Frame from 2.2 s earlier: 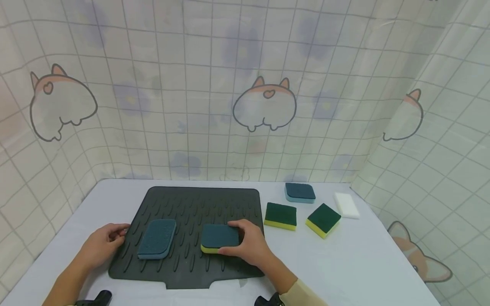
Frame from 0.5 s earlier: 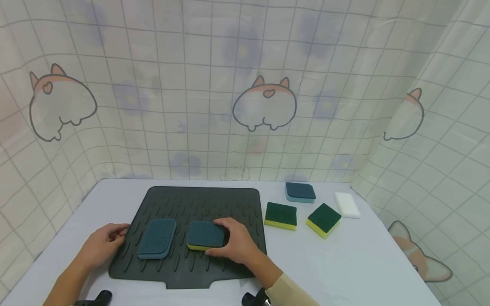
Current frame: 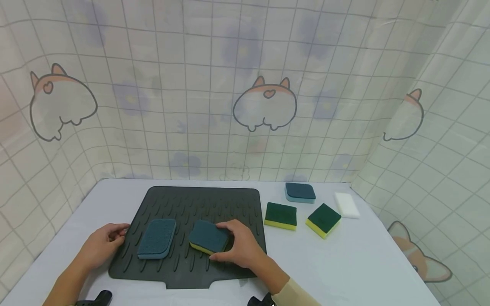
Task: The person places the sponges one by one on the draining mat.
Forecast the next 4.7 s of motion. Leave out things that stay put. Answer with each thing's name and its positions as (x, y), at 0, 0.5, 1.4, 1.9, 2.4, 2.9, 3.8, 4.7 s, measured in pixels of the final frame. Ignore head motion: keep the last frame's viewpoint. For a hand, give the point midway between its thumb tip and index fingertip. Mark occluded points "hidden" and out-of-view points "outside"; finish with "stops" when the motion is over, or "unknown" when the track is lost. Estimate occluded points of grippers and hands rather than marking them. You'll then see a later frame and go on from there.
yellow sponge with blue scouring top: (209, 237) (210, 242) (203, 235) (200, 238) (197, 239) stops
right hand: (215, 236) (218, 241) (210, 238) (208, 242) (206, 247) (206, 246) (233, 232) (266, 218)

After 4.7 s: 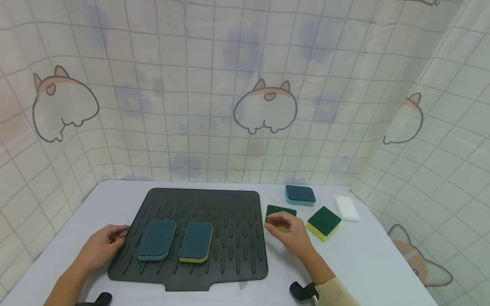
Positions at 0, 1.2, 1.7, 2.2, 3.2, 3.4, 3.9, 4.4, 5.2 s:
right hand: (267, 220) (291, 195) (298, 191) (302, 189) stops

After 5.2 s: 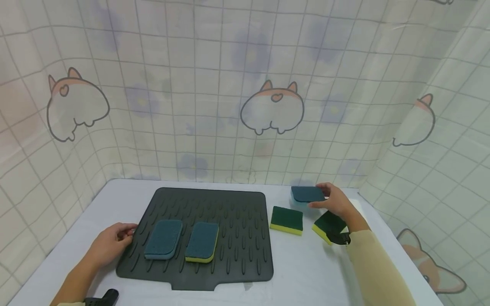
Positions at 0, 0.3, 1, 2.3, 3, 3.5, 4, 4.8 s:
light blue sponge with dark blue scouring top: (308, 196) (307, 197) (299, 203) (272, 231) (260, 238) (256, 242) (257, 244) (252, 246)
right hand: (310, 193) (309, 194) (301, 200) (276, 227) (264, 233) (263, 238) (264, 242) (258, 248)

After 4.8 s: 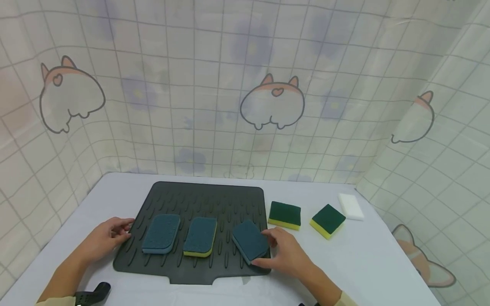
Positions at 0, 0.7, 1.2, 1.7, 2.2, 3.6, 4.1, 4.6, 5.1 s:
light blue sponge with dark blue scouring top: (250, 241) (243, 237) stops
right hand: (256, 243) (250, 244) (248, 247) (255, 245) (272, 234) (288, 211) (288, 212) (287, 211) (287, 208)

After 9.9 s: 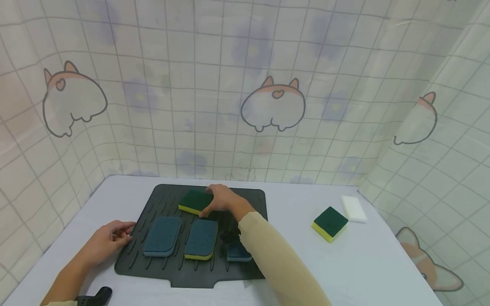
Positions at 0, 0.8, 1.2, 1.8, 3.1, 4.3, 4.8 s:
yellow sponge with green scouring top: (196, 202) (194, 201) (193, 202) (190, 202) (182, 202) stops
right hand: (204, 200) (204, 200) (204, 201) (201, 204) (195, 210) (245, 192) (269, 191)

